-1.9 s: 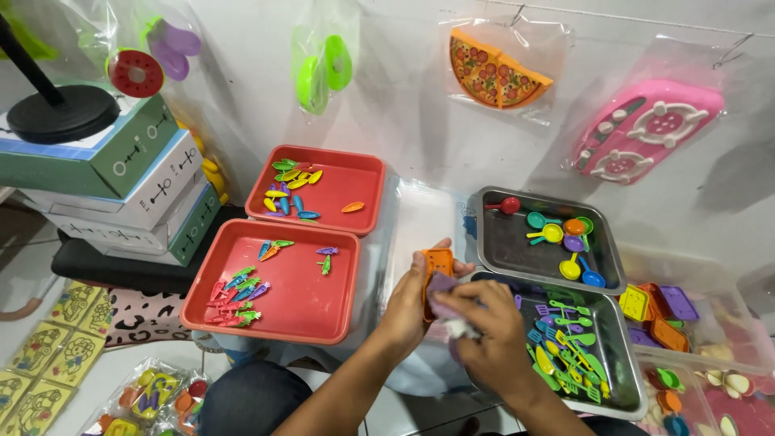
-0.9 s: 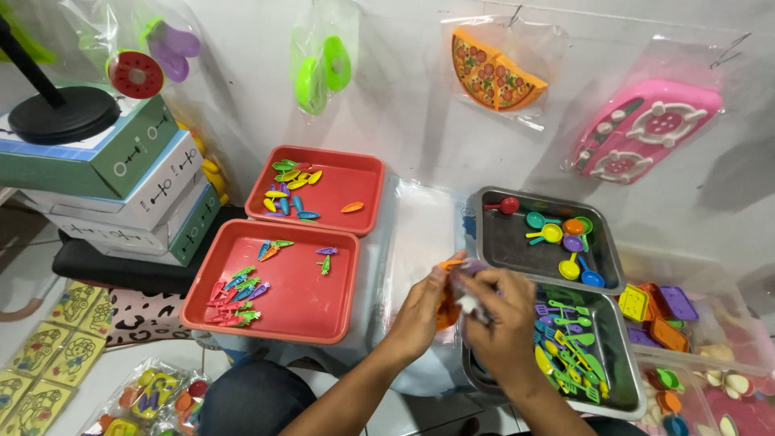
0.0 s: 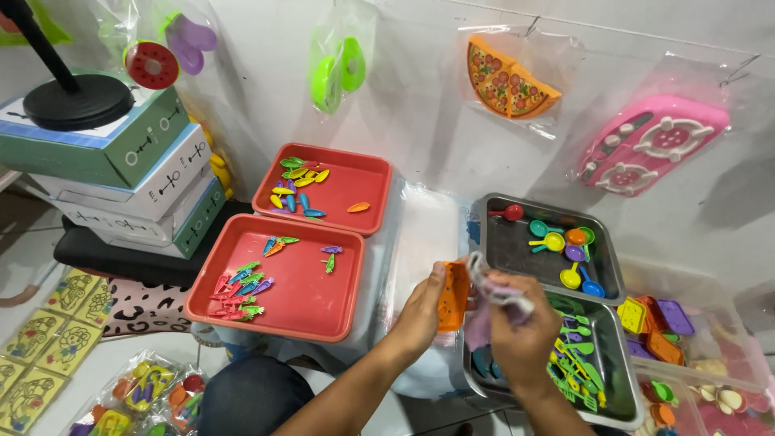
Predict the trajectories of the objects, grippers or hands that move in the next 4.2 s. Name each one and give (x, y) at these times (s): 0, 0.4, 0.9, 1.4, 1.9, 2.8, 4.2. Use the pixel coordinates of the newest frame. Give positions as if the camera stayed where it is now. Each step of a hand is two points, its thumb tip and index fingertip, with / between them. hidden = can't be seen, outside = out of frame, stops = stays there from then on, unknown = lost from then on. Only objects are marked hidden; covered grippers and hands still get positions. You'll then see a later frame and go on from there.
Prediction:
orange toy stove: (452, 297) (446, 313) (442, 290) (446, 286) (445, 280) (441, 284) (434, 280)
purple cloth: (489, 299) (459, 301) (487, 302) (455, 309) (454, 304) (463, 302) (456, 322)
left hand: (440, 266)/(475, 273) (439, 270)/(472, 271) (426, 259)/(462, 259) (432, 264)/(467, 259) (426, 261)/(462, 254) (419, 257)/(461, 252) (401, 253)/(445, 243)
right hand: (487, 302)/(485, 279) (465, 327)/(453, 296) (475, 313)/(471, 290) (457, 333)/(447, 301) (454, 333)/(444, 305) (442, 324)/(453, 292) (445, 333)/(443, 305)

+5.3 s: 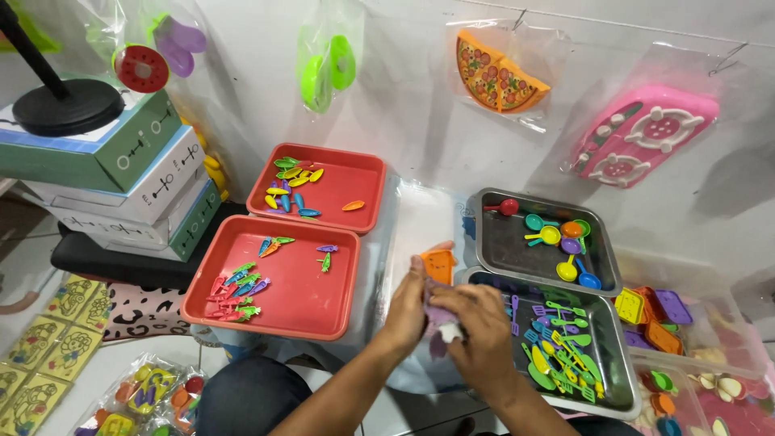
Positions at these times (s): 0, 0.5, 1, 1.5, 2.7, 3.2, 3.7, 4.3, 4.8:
orange toy stove: (436, 277) (421, 272) (423, 275) (427, 260) (421, 279) stops
purple cloth: (441, 316) (433, 312) (493, 295) (514, 281) (364, 243) (341, 247) (324, 250) (438, 229) (449, 247)
small orange toy pot: (662, 405) (662, 405) (662, 405) (662, 405) (662, 405) (662, 405) (660, 372) (657, 313) (467, 252)
left hand: (415, 259)/(452, 248) (393, 247)/(433, 234) (400, 248)/(436, 235) (446, 267)/(429, 231) (348, 236)/(350, 217) unknown
right hand: (443, 330)/(436, 300) (433, 340)/(425, 309) (491, 284)/(494, 274) (519, 267)/(520, 247) outside outside (669, 395)/(670, 395) (650, 333)/(671, 303) (461, 273)/(469, 244)

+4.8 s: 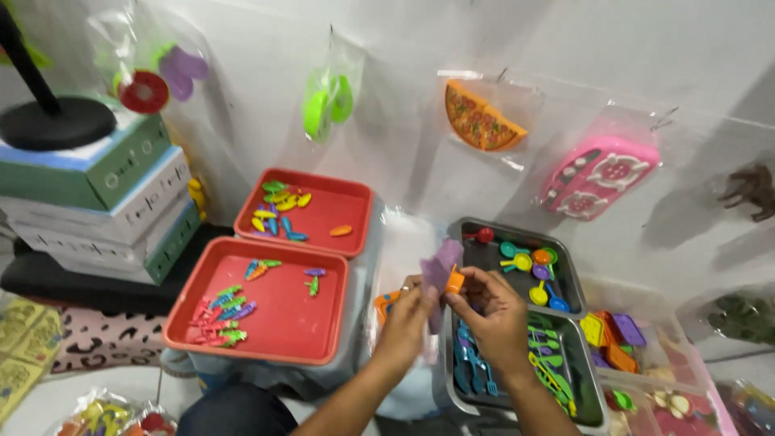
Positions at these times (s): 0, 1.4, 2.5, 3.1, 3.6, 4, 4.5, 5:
purple cloth: (438, 276) (467, 283) (444, 294) (449, 296) (445, 300) (451, 290) (463, 296) (458, 279)
small orange toy pot: (455, 281) (489, 284) (466, 299) (468, 301) (470, 302) (467, 293) (474, 294) (464, 301)
left hand: (432, 294)/(448, 291) (454, 287)/(450, 316) (445, 295)/(461, 298) (447, 292)/(455, 284) (444, 294)/(438, 288) (448, 300)/(461, 297) (465, 309)/(460, 299) (445, 284)/(463, 293)
right hand: (449, 301)/(457, 274) (484, 309)/(492, 267) (464, 321)/(468, 286) (456, 329)/(473, 284) (467, 325)/(473, 289) (464, 314)/(470, 287) (473, 305)/(462, 296) (454, 318)/(461, 289)

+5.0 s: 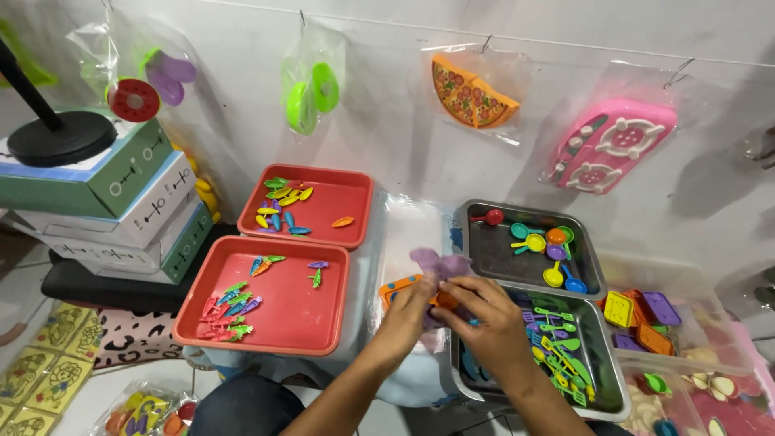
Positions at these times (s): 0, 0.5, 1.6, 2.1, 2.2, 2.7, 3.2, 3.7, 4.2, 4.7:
purple cloth: (440, 276) (368, 235) (391, 252) (397, 252) (395, 255) (433, 304) (455, 309) (466, 337) (461, 325) (450, 327)
small orange toy pot: (444, 298) (479, 262) hidden hidden hidden (402, 261) stops
green toy utensil set: (557, 326) (557, 326) (547, 316) (568, 319) (560, 306) (454, 317) (489, 311) (500, 323) (490, 314) (485, 327)
left hand: (426, 282)/(447, 289) (370, 234)/(374, 226) (391, 251)/(399, 254) (395, 256)/(402, 267) (397, 259)/(404, 272) (438, 321)/(431, 324) (436, 296)/(455, 299) (465, 314)/(458, 333) (460, 313)/(459, 322) (444, 310)/(449, 317)
right hand: (435, 316)/(440, 286) (471, 272)/(482, 250) (548, 338)/(549, 326) (584, 310)/(582, 299) (588, 297)/(587, 284) (456, 297)/(452, 279) (479, 287)/(479, 278) (473, 293)/(477, 282) (478, 290)/(469, 292) (469, 311)/(453, 298)

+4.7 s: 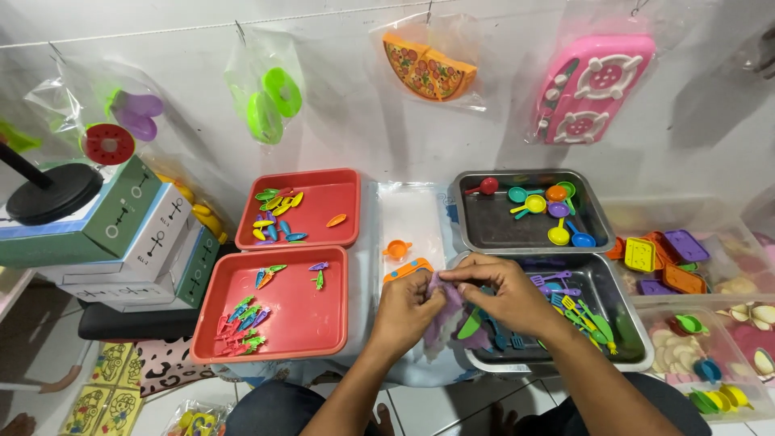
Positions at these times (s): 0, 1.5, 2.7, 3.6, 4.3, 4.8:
purple cloth: (446, 310) (424, 282) (438, 284) (433, 283) (435, 288) (448, 301)
green toy utensil set: (469, 309) (470, 261) (454, 261) (447, 248) (453, 248) (483, 302)
left hand: (437, 294)/(442, 301) (382, 269)/(410, 261) (435, 278)/(437, 269) (432, 275)/(436, 265) (434, 274)/(442, 274) (460, 302)/(452, 302)
right hand: (460, 291)/(443, 281) (494, 253)/(483, 245) (469, 273)/(465, 267) (460, 281)/(454, 276) (452, 288)/(448, 288) (471, 278)/(467, 277)

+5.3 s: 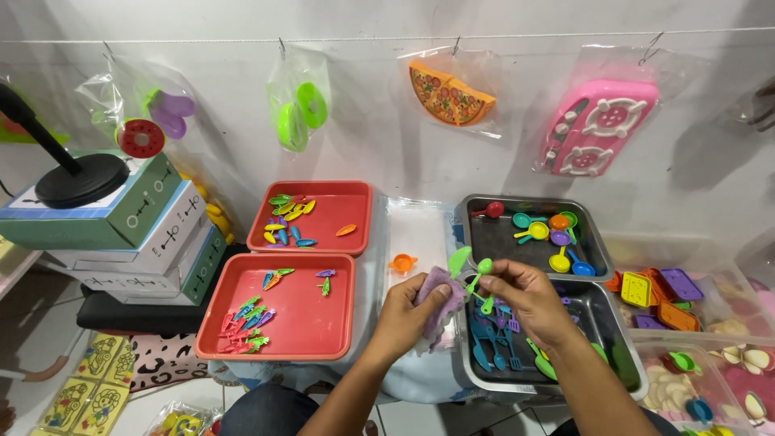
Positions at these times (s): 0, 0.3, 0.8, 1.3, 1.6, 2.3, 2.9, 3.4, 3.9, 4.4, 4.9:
purple cloth: (440, 300) (439, 304) (450, 312) (452, 308) (446, 306) (451, 314) (437, 310) (467, 326) (450, 303) (451, 312) (446, 296)
green toy utensil set: (473, 277) (481, 274) (466, 281) (465, 283) (466, 280) (458, 279) (479, 299) (481, 295) (465, 282) (455, 283) (474, 271)
left hand: (445, 291)/(450, 294) (431, 280)/(449, 294) (420, 285)/(450, 279) (451, 297)/(459, 303) (447, 298)/(443, 310) (459, 304)/(458, 298) (386, 268)/(439, 273) (419, 314)/(450, 303) (451, 297)/(449, 285) (455, 304)/(437, 303) (448, 291)/(444, 286)
right hand: (487, 285)/(482, 276) (491, 277)/(486, 261) (477, 289)/(478, 278) (477, 294)/(471, 279) (478, 288)/(474, 275) (475, 288)/(471, 279) (480, 305)/(483, 271) (480, 291)/(491, 246) (471, 290)/(470, 279) (464, 300)/(461, 280) (487, 274)/(496, 239)

